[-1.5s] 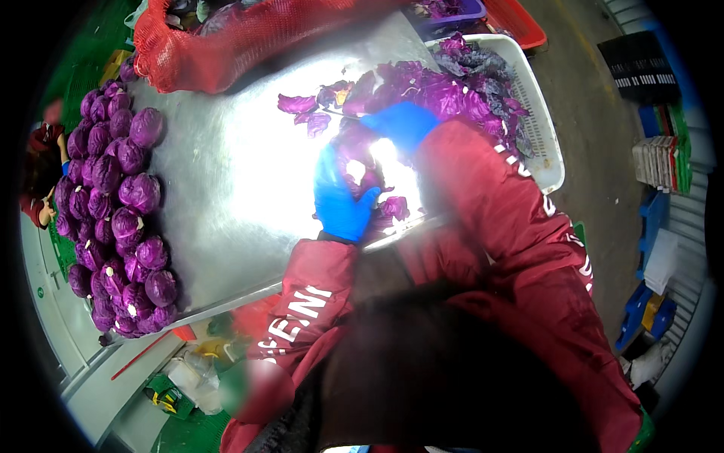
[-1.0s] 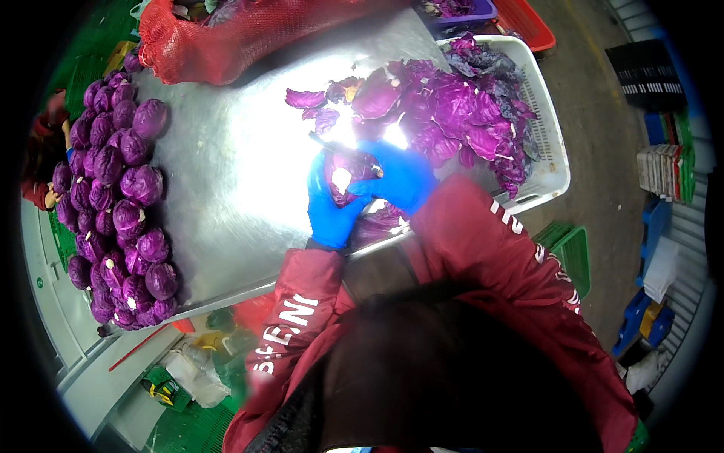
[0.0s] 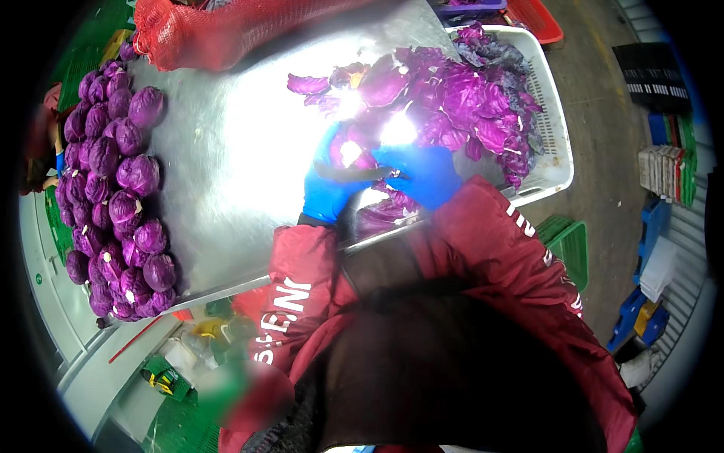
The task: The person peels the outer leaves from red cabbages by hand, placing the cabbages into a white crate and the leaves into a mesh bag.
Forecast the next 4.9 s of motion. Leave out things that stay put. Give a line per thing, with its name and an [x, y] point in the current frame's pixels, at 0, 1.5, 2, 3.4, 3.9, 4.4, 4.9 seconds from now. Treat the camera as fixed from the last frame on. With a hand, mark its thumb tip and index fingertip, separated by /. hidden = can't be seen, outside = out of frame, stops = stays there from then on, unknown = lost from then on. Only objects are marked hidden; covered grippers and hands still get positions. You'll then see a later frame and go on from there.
curved knife: [355, 174] [378, 128] [392, 187] hidden hidden hidden [441, 111]
red cabbage: [354, 155] [322, 199] [333, 212] [162, 281] [162, 281] [162, 281] hidden
pile of purple cabbage leaves: [441, 100] [441, 100] [441, 100] [450, 104] [501, 97] stops
left hand: [376, 163]/[357, 121] [351, 187]/[355, 173] [365, 192]/[356, 185] [176, 251]/[186, 234] [223, 224]/[240, 208] [258, 194]/[280, 182] [259, 138]/[278, 128]
right hand: [385, 178]/[377, 153] [365, 148]/[361, 132] [376, 154]/[372, 147] [367, 136]/[361, 136] [438, 125]/[431, 119] [480, 143]/[480, 143] [430, 127]/[425, 127]

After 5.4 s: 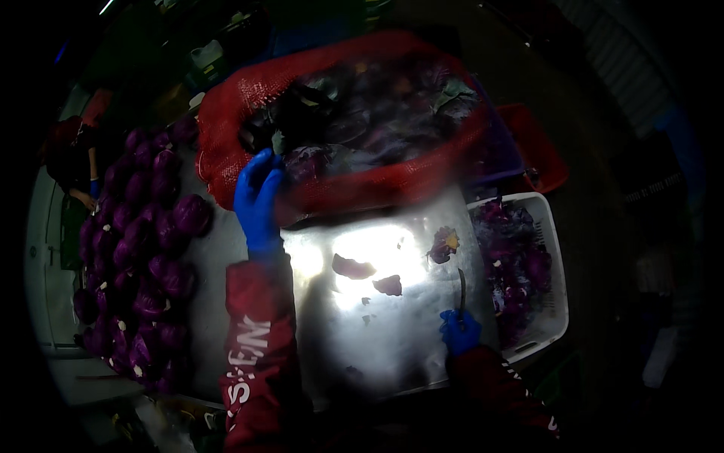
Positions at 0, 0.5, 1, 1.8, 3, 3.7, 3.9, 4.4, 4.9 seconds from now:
curved knife: [462, 297] [459, 300] [459, 263] [453, 190] [441, 185] [448, 200] [449, 233] [437, 317] [427, 332]
large leafy red cabbage: [379, 149] [379, 149] [379, 149] [379, 149] [417, 181] [417, 182] [416, 211] [414, 308] [412, 324]
red mesh bag of cabbages: [339, 125] [339, 125] [346, 125] [350, 133] [343, 141] stops
left hand: [277, 176]/[268, 155] [307, 210]/[281, 181] [355, 221]/[351, 183] [394, 216]/[379, 189] [390, 205]/[378, 191] [400, 236]/[366, 197] [400, 282]/[365, 242] [392, 351]/[388, 334] [397, 345]/[375, 314]
right hand: [449, 315]/[446, 315] [445, 311]/[441, 311] [389, 224]/[383, 243] [442, 214]/[447, 202] [426, 199]/[440, 186] [426, 223]/[441, 194] [423, 265]/[441, 232] [423, 336]/[437, 304] [425, 344]/[430, 322]

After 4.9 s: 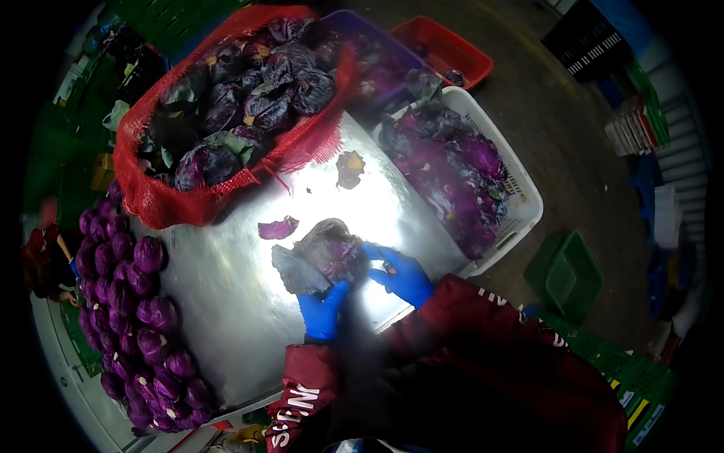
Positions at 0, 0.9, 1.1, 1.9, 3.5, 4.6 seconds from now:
large leafy red cabbage: [330, 256] [332, 260] [332, 264] [331, 268] [324, 268] [337, 284]
left hand: [343, 285]/[313, 263] [338, 275]/[309, 252] [337, 286]/[310, 264] [340, 294]/[312, 272] [334, 295]/[304, 275] [330, 293]/[308, 264]
right hand: [372, 274]/[371, 250] [381, 281]/[378, 273] [376, 279]/[373, 275] [371, 286]/[377, 287] [358, 267]/[353, 251] [345, 281]/[345, 255]

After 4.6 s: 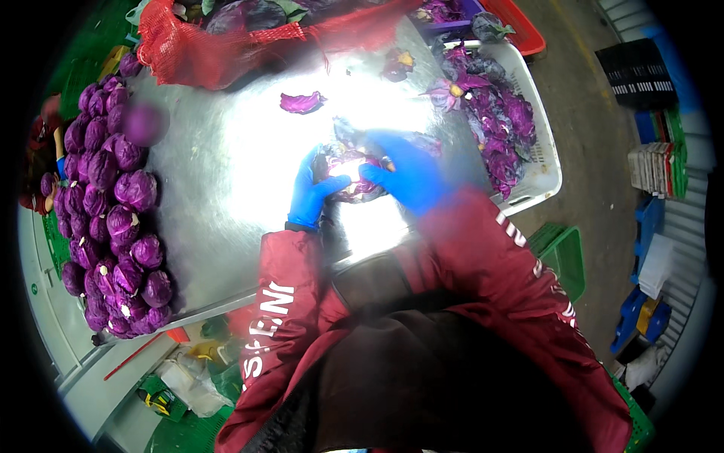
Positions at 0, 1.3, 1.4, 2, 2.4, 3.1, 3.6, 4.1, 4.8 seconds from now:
curved knife: hidden hidden hidden hidden hidden [434, 175] [487, 131] [521, 102] [502, 27]
large leafy red cabbage: [353, 172] [335, 166] [337, 166] [503, 164] [522, 168] [522, 168] hidden hidden hidden
large gray-green cabbage leaf: hidden [399, 176] [399, 176] [399, 176] [399, 176] [454, 169] [529, 145] hidden hidden
left hand: [345, 177]/[326, 144] [345, 189]/[304, 149] [340, 188]/[301, 154] [475, 208]/[480, 155] [337, 152]/[315, 120] [392, 148]/[368, 110] [382, 163]/[373, 131] [393, 64]/[378, 48] [396, 64]/[377, 51]
right hand: [368, 165]/[375, 139] [418, 141]/[417, 144] [406, 151]/[399, 153] [547, 177]/[537, 169] [489, 170]/[484, 165] [430, 195]/[425, 199] [505, 144]/[511, 135] [512, 109]/[510, 101] [500, 31]/[495, 35]

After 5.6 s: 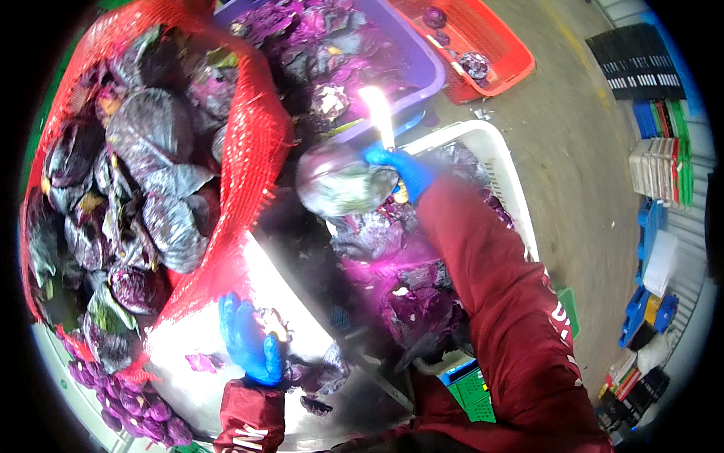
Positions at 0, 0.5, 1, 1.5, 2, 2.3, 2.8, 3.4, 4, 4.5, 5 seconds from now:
curved knife: [385, 127] [375, 169] [378, 168] [325, 268] [382, 294] [354, 315] [304, 350] [245, 388] [302, 426] [300, 431] [301, 412]
red cabbage with green outer leaf: [343, 181] [304, 209] hidden hidden hidden hidden hidden hidden hidden hidden hidden
small dark red cabbage: [175, 232] [175, 232] [175, 232] [175, 232] [175, 232] [175, 232] [188, 205] [221, 404] [274, 423] [276, 434] [277, 425]
left hand: [271, 334]/[246, 304] [271, 334]/[248, 303] [271, 333]/[242, 300] [270, 328]/[249, 306] [241, 354]/[242, 335] [194, 356]/[183, 325] [174, 254]/[177, 234] [228, 413]/[199, 376] [284, 428]/[252, 410] [291, 432]/[249, 418] [292, 427]/[251, 407]
right hand: [372, 150]/[361, 150] [357, 200]/[349, 195] [358, 192]/[356, 184] [311, 324]/[303, 309] [396, 305]/[391, 289] [319, 322]/[321, 276] [198, 200]/[229, 143] [248, 419]/[257, 399] [313, 441]/[314, 431] [309, 439]/[314, 435] [309, 421]/[314, 415]

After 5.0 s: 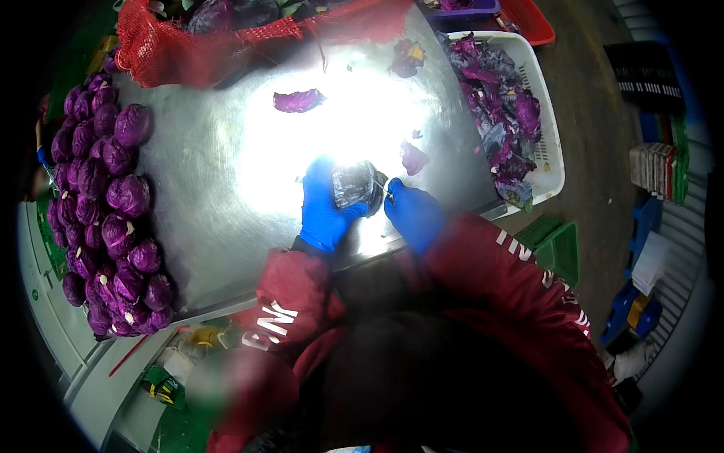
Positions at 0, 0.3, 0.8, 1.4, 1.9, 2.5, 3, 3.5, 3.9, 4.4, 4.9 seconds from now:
curved knife: [380, 187] [371, 174] [381, 192] [374, 175] [379, 194] hidden hidden hidden hidden hidden hidden
small dark red cabbage: [355, 188] [351, 182] [356, 207] [351, 196] [354, 202] [358, 205] [352, 207] [368, 193] [371, 211] [366, 185] [365, 200]
left hand: [363, 207]/[332, 156] [363, 197]/[334, 151] [370, 217]/[343, 169] [372, 205]/[334, 161] [361, 211]/[332, 171] [361, 220]/[336, 173] [364, 218]/[330, 179] [379, 208]/[349, 160] [371, 224]/[370, 174] [386, 199]/[347, 156] [375, 220]/[352, 166]
right hand: [387, 199]/[393, 194] [381, 187]/[384, 182] [382, 204]/[385, 199] [366, 188]/[352, 169] [378, 205]/[374, 180] [383, 193]/[386, 167] [405, 167]/[404, 161] [373, 170]/[373, 162] [392, 172]/[394, 156] [368, 188]/[372, 175] [403, 160]/[409, 142]

